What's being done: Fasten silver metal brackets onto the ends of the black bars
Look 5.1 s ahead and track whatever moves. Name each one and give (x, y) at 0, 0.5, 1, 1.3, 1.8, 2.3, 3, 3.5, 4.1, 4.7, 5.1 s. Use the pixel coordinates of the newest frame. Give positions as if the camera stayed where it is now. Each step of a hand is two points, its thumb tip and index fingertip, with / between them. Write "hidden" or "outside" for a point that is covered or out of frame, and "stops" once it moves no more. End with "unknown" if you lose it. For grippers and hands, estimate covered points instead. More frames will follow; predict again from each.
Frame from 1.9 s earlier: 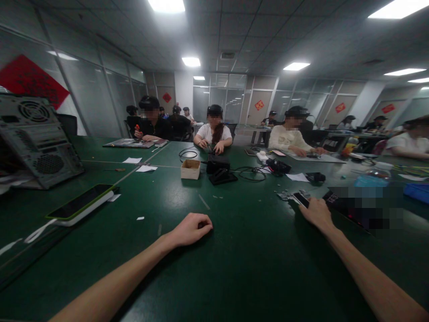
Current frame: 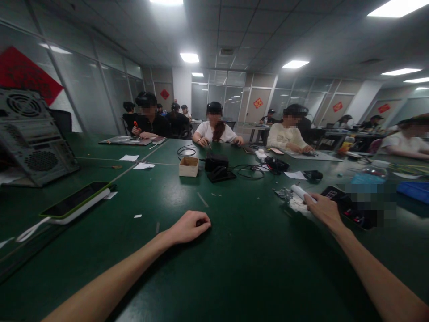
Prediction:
black bar with silver frame: (306, 197) (306, 196) (304, 199) (304, 198) (253, 209) (229, 230) stops
left hand: (211, 225)/(211, 229) (210, 225)/(211, 229) (210, 225)/(211, 229) (210, 225)/(211, 228) (209, 223)/(212, 221) (216, 219)/(219, 210) (219, 214)/(220, 214) stops
right hand: (306, 195)/(304, 200) (308, 194)/(306, 201) (303, 197)/(305, 199) (304, 196)/(304, 199) (256, 212)/(253, 205) (235, 226)/(233, 222) (234, 214)/(232, 216) (236, 216)/(234, 215) (282, 192)/(288, 190) (277, 179)/(279, 180) (273, 188)/(271, 186)

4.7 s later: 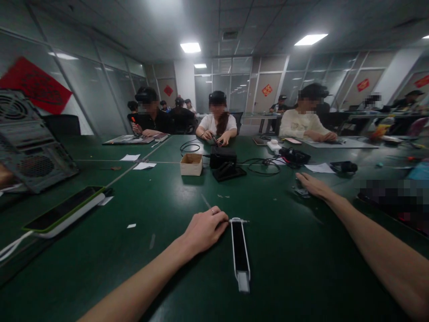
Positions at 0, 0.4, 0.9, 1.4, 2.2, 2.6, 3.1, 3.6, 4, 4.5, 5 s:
silver metal bracket: (302, 192) (296, 197) (287, 204) (275, 213) stops
right hand: (296, 173)/(299, 174) (292, 185)/(289, 182) (279, 198)/(276, 191) (300, 189)/(294, 188) (274, 202)/(272, 204) (250, 219)/(247, 222) (249, 223)/(247, 223) (246, 228)/(239, 221) (271, 212)/(261, 204) (292, 211)/(293, 216) (252, 224)/(249, 225)

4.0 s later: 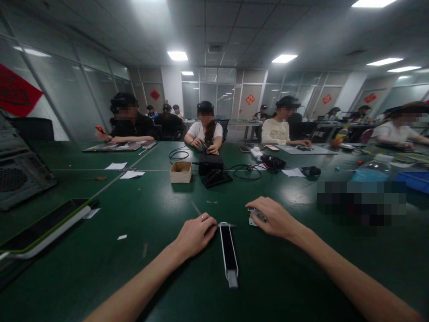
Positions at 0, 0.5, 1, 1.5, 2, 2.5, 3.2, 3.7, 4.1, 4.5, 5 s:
right hand: (253, 215)/(245, 209) (270, 213)/(272, 217) (237, 227)/(235, 228) (235, 228)/(232, 226) (261, 209)/(256, 206) (268, 215)/(263, 216) (237, 223)/(235, 224) (238, 227)/(236, 228) (235, 227)/(232, 226) stops

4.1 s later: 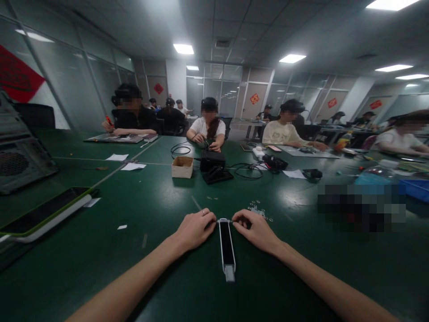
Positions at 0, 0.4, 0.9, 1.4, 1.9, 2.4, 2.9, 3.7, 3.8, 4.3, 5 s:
right hand: (235, 223)/(232, 223) (231, 226)/(227, 222) (232, 225)/(229, 222) (233, 225)/(230, 223) (274, 210)/(271, 208) (270, 215)/(270, 220) (236, 221)/(233, 223) (235, 224)/(232, 223) (234, 225)/(231, 223) (259, 215)/(255, 207) (252, 217)/(251, 211)

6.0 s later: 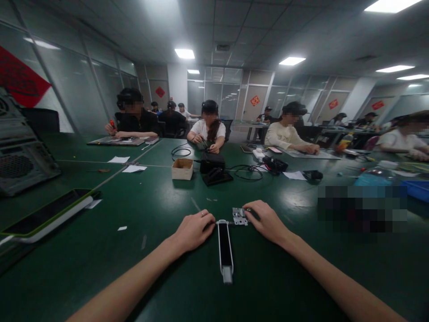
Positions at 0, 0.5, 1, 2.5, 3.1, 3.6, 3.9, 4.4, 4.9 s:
left hand: (213, 225)/(215, 224) (213, 225)/(215, 224) (213, 225)/(215, 224) (213, 224)/(214, 223) (213, 220)/(215, 214) (221, 233)/(225, 230) (220, 233)/(224, 229) (209, 227)/(210, 223) (211, 226)/(212, 224)
right hand: (247, 212)/(243, 209) (250, 217)/(248, 219) (236, 225)/(235, 227) (266, 214)/(262, 213) (255, 207)/(254, 210) (226, 231)/(224, 234) (225, 230)/(221, 232) (236, 224)/(231, 221) (233, 224)/(228, 223)

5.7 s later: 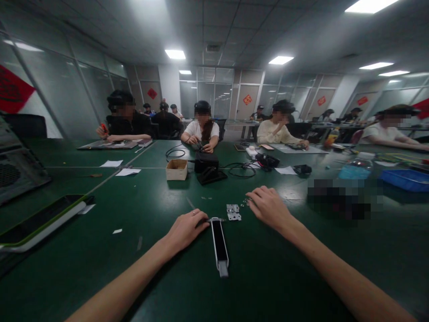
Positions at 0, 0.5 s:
right hand: (250, 202)/(245, 198) (265, 213)/(262, 215)

